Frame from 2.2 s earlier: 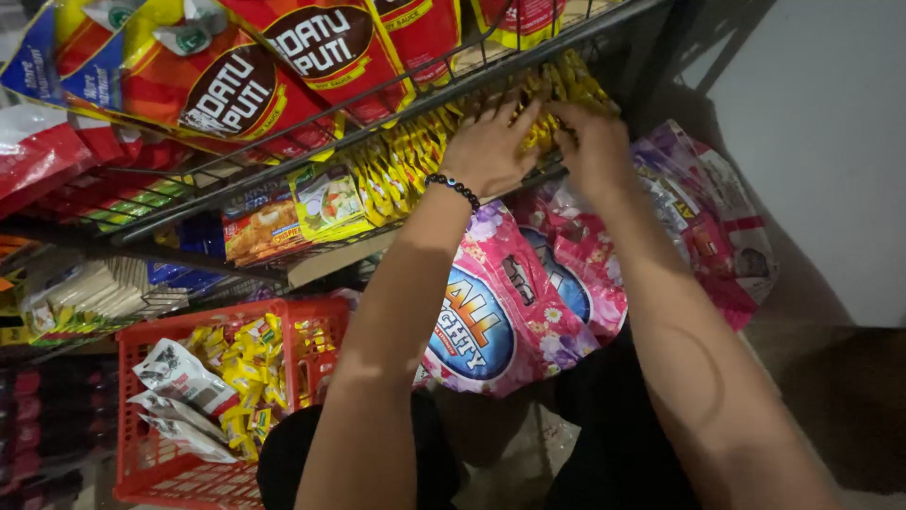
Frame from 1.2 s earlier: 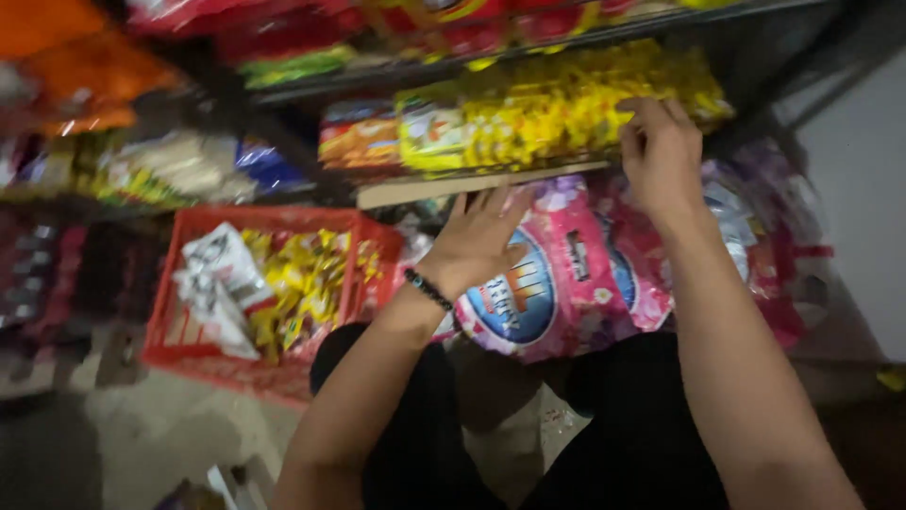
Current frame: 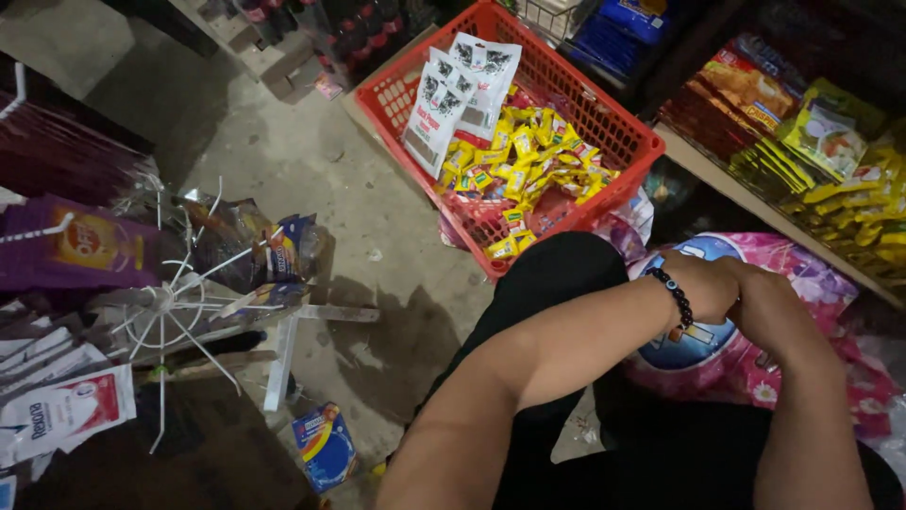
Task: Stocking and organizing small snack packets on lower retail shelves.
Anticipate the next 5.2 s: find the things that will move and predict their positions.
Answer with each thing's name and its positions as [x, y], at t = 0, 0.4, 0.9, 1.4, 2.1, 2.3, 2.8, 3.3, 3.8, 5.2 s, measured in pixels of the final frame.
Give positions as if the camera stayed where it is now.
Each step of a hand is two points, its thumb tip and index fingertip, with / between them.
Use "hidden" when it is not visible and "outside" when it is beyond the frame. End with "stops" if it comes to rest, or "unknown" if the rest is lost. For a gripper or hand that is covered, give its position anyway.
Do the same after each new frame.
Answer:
strip of yellow seasoning sachets: hidden hidden hidden hidden hidden hidden hidden [543, 143] [551, 154] [589, 130]
left hand: [719, 314]/[717, 300] [719, 312]/[714, 305] [714, 314]/[707, 294] [706, 311]/[703, 300] [553, 171]/[544, 149] [519, 177]/[512, 170] [529, 175]/[522, 172] [528, 136]/[511, 120] [539, 137]/[511, 117] [595, 117]/[610, 66]
right hand: [722, 297]/[710, 274] [725, 290]/[713, 270] [719, 284]/[708, 260] [715, 281]/[702, 256] [647, 216]/[647, 202] [613, 175]/[604, 166] [580, 160]/[577, 139] [578, 167]/[570, 160] [588, 164]/[573, 146] [630, 190]/[627, 158]

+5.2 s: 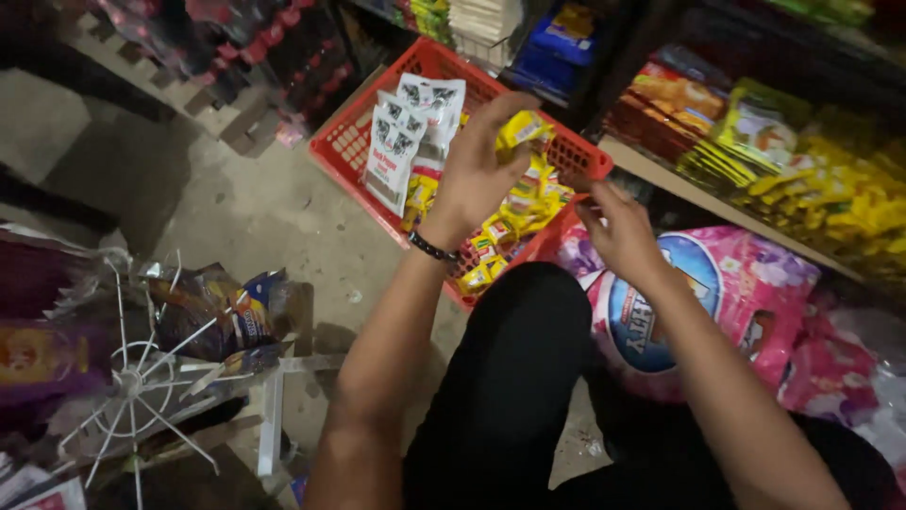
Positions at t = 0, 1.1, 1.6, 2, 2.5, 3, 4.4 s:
strip of yellow seasoning sachets: [524, 163] [794, 261] [735, 280] [812, 299] outside [901, 263] [743, 237]
left hand: [527, 150]/[531, 104] [584, 249]/[583, 229] [723, 155]/[756, 118] [845, 262]/outside [778, 281]/[789, 251] [809, 216]/[803, 202] [783, 177]/[785, 156]
right hand: [579, 210]/[571, 180] outside [814, 334]/[831, 295] [810, 307]/[840, 250] outside outside [738, 254]/[718, 238]

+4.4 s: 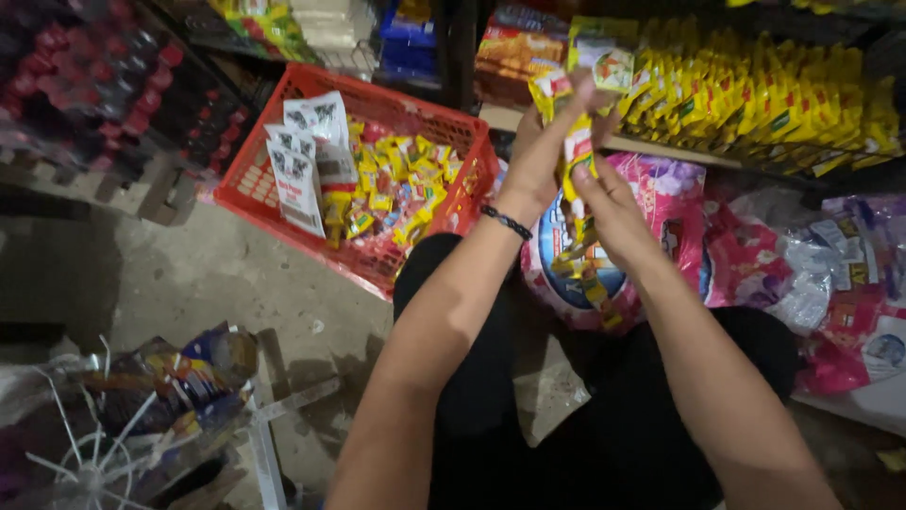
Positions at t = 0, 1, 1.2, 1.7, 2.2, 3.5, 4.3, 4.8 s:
strip of yellow seasoning sachets: [576, 156] [565, 166] [595, 175] [632, 160] [627, 162] [619, 160] [601, 157] [552, 135]
left hand: [576, 92]/[585, 75] [435, 44]/[472, 32] [528, 54]/[559, 57] [617, 113]/[638, 117] [651, 157]/[649, 107] [643, 161]/[642, 112] [633, 118]/[616, 86] [510, 65]/[529, 61]
right hand: [578, 172]/[565, 164] [678, 215]/[681, 179] [703, 187]/[707, 149] [689, 171]/[698, 127] [668, 167]/[684, 137] [647, 157]/[669, 122] [584, 186]/[618, 123] [575, 224]/[588, 164]

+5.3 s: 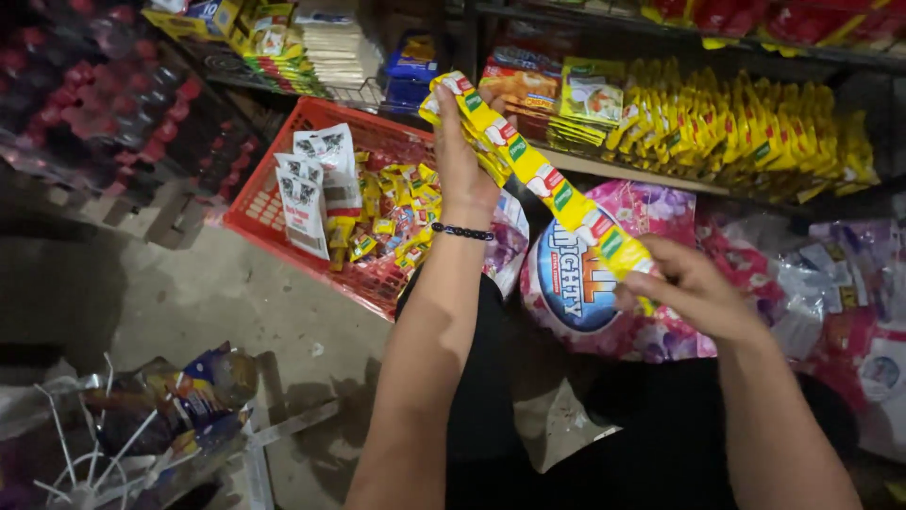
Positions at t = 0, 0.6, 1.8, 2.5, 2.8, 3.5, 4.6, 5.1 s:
strip of yellow seasoning sachets: [527, 167] [558, 183] [622, 208] [623, 189] [622, 197] [611, 190] [688, 209] [750, 232]
left hand: [437, 91]/[470, 86] [499, 98]/[535, 100] [620, 182]/[637, 163] [641, 199]/[645, 163] [649, 202]/[649, 171] [625, 159]/[619, 145] [689, 168]/[679, 166] [748, 189]/[745, 193]
right hand: [631, 279]/[614, 266] [724, 274]/[713, 239] [687, 208]/[677, 183] [673, 187]/[675, 174] [670, 181]/[667, 154] [596, 233]/[649, 181] [685, 258]/[760, 197] [757, 280]/[813, 225]

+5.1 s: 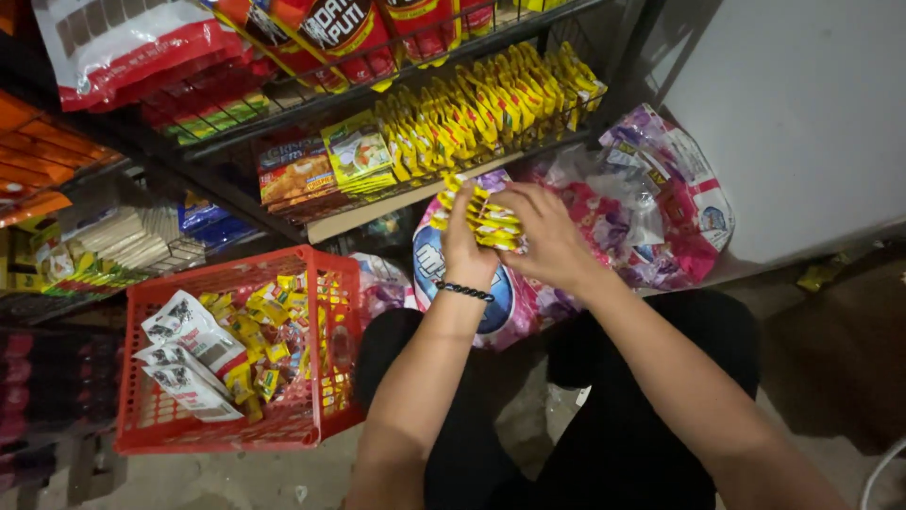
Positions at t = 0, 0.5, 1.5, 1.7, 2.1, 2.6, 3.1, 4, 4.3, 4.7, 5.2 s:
strip of yellow seasoning sachets: [483, 218] [564, 233] [607, 239] [602, 232] [605, 180] [613, 110] [607, 64] [611, 66] [601, 74] [601, 73] [610, 56]
left hand: [466, 186]/[470, 187] [523, 215]/[527, 192] [587, 277]/[588, 219] [579, 272]/[585, 215] [566, 213]/[601, 142] [571, 113]/[610, 80] [585, 36]/[616, 19] [602, 33]/outside [608, 42]/[624, 1] [619, 40]/[621, 13] [606, 61]/[619, 22]
right hand: [504, 253]/[497, 198] [593, 263]/[583, 198] [641, 262]/[613, 214] [637, 254]/[609, 203] [624, 218]/[625, 166] [621, 149]/[644, 96] [610, 96]/[636, 43] [614, 93]/[618, 64] [608, 103]/[620, 71] [612, 107]/[620, 65] [612, 106]/[618, 60]

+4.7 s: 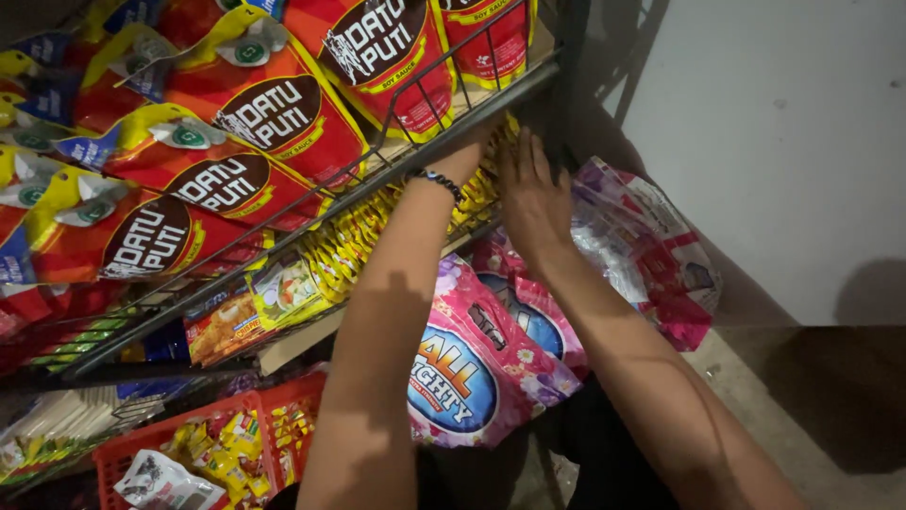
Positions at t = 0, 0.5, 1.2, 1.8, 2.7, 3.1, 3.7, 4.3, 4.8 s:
left hand: [503, 118]/[500, 89] [493, 143]/[496, 102] [494, 161]/[496, 120] [485, 225]/[465, 172] [397, 482]/[384, 437] [395, 448]/[380, 418] [385, 432]/[377, 418] [331, 450]/[321, 425] outside
right hand: [513, 186]/[510, 143] [512, 188]/[504, 142] [524, 197]/[520, 142] [507, 217]/[503, 168] [429, 461]/[415, 450] [443, 478]/[443, 464] [374, 486]/[377, 473] [412, 477]/[414, 465] outside

